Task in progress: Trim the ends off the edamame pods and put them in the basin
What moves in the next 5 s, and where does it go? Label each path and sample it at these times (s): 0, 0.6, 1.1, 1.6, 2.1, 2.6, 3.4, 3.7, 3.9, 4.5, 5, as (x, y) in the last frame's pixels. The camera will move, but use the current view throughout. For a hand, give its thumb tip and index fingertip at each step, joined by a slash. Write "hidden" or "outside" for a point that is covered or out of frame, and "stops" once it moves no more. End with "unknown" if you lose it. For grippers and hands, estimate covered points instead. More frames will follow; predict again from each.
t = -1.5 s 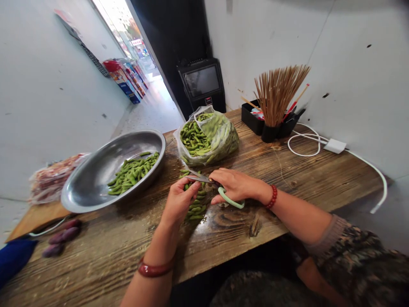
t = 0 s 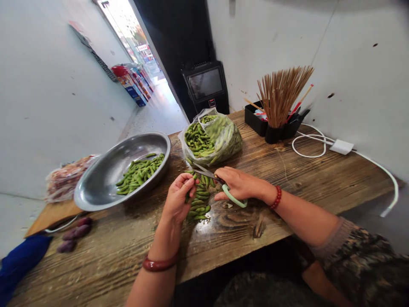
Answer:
handful of edamame pods: (190, 189) (191, 187) (192, 189) (187, 190) (198, 193) (189, 186) (190, 191) stops
left hand: (197, 180)/(194, 178) (203, 182)/(203, 178) (204, 184)/(203, 182) (194, 179)/(194, 183) (206, 194)/(209, 192) (201, 184)/(201, 181) (199, 181)/(201, 178) (199, 181)/(199, 181) (201, 183)/(202, 180) (205, 185)/(207, 187) (204, 184)/(205, 185)

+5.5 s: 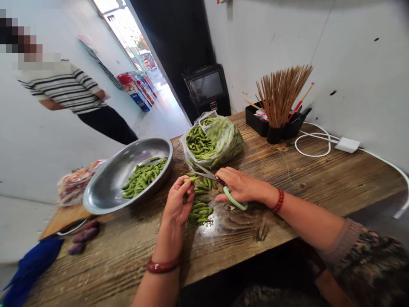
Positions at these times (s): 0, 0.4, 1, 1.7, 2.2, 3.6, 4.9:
green-handled scissors: (219, 181) (218, 185) (218, 187) (219, 175) (221, 176) (220, 185) (222, 193)
handful of edamame pods: (187, 190) (192, 194) (192, 195) (124, 162) hidden hidden hidden
left hand: (193, 181)/(189, 179) (199, 184)/(195, 184) (199, 184)/(194, 183) (141, 162)/(131, 152) (196, 214)/(198, 212) (199, 188)/(203, 188) (203, 193)/(208, 191)
right hand: (216, 202)/(219, 186) (216, 207)/(218, 190) (215, 203)/(218, 192) (215, 191)/(220, 182) (216, 191)/(220, 182) (217, 205)/(220, 191) (220, 207)/(221, 198)

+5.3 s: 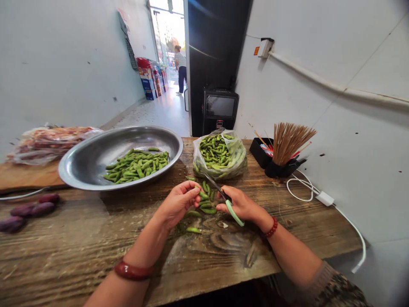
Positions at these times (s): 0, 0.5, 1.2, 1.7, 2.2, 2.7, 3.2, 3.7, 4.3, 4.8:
green-handled scissors: (223, 195) (220, 200) (222, 202) (220, 202) (221, 203) (220, 204) (225, 194) (223, 194) (223, 199) (219, 203)
left hand: (203, 191)/(201, 191) (205, 191)/(201, 189) (210, 196)/(211, 195) (210, 196)/(211, 196) (211, 197)/(212, 198) (209, 197)/(209, 198) (202, 199)/(204, 199) (203, 200)/(205, 201) (206, 190)/(205, 191) (210, 194)/(209, 197)
right hand: (216, 210)/(221, 202) (214, 218)/(220, 206) (214, 221)/(220, 207) (213, 223)/(219, 206) (213, 222)/(219, 208) (215, 216)/(220, 209) (218, 205)/(223, 199) (216, 206)/(221, 200) (215, 218)/(219, 202) (213, 218)/(219, 207)

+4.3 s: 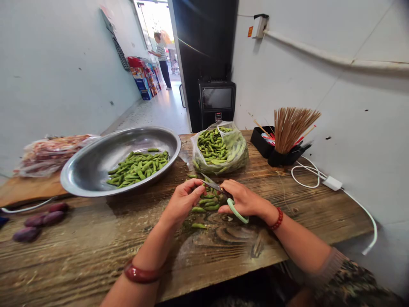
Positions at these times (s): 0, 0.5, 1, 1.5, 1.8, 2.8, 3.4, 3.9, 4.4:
left hand: (206, 187)/(206, 187) (211, 190)/(211, 193) (207, 187)/(204, 189) (203, 184)/(198, 184) (208, 189)/(207, 186) (209, 191)/(207, 191) (207, 192)/(208, 194) (210, 203)/(213, 203) (210, 191)/(207, 188)
right hand: (218, 213)/(221, 198) (216, 214)/(221, 202) (219, 205)/(223, 199) (217, 213)/(222, 199) (217, 215)/(221, 200) (217, 210)/(221, 202) (220, 202)/(226, 195) (219, 203)/(224, 195) (218, 213)/(222, 197)

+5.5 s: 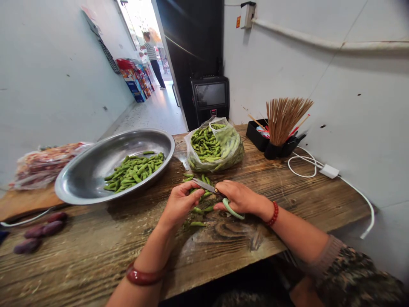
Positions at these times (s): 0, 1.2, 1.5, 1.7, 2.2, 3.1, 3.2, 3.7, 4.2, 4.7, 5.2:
green-handled scissors: (220, 194) (220, 196) (220, 195) (220, 191) (220, 192) (219, 194) (219, 193) (224, 181) (220, 190) (222, 185) (222, 183)
handful of edamame pods: (192, 192) (192, 190) (193, 190) (190, 188) (186, 194) (191, 199) (191, 199) (180, 194) (200, 196) (197, 194) (194, 192)
left hand: (206, 191)/(204, 189) (205, 190)/(206, 189) (206, 190)/(205, 189) (203, 187)/(199, 187) (195, 182)/(190, 183) (203, 187)/(197, 188) (202, 187)/(197, 187) (188, 179)/(187, 186) (204, 197)/(207, 194) (205, 198)/(208, 196) (202, 196)/(204, 196)
right hand: (215, 208)/(219, 198) (216, 212)/(221, 199) (216, 210)/(220, 198) (216, 204)/(222, 195) (215, 212)/(219, 196) (214, 204)/(219, 198) (214, 205)/(219, 198) (217, 194)/(224, 189) (215, 203)/(219, 195) (217, 197)/(222, 191) (217, 195)/(221, 188)

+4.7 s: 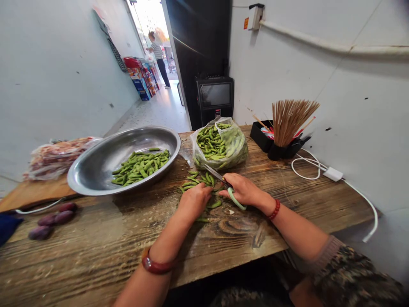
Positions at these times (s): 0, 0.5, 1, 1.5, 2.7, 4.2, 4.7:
green-handled scissors: (226, 182) (226, 181) (226, 183) (224, 190) stops
handful of edamame pods: (201, 191) (198, 188) (194, 186) (196, 185) (198, 189) (194, 187) (192, 187)
left hand: (209, 195)/(212, 194) (205, 193)/(207, 193) (208, 185)/(201, 186) (209, 184)/(209, 182) (212, 188)/(212, 188) (209, 183)/(209, 182) (206, 182)/(206, 181)
right hand: (220, 195)/(226, 189) (221, 192)/(225, 186) (220, 197)/(223, 189) (219, 208)/(222, 194) (218, 208)/(223, 197) (218, 209)/(224, 195) (218, 203)/(223, 195)

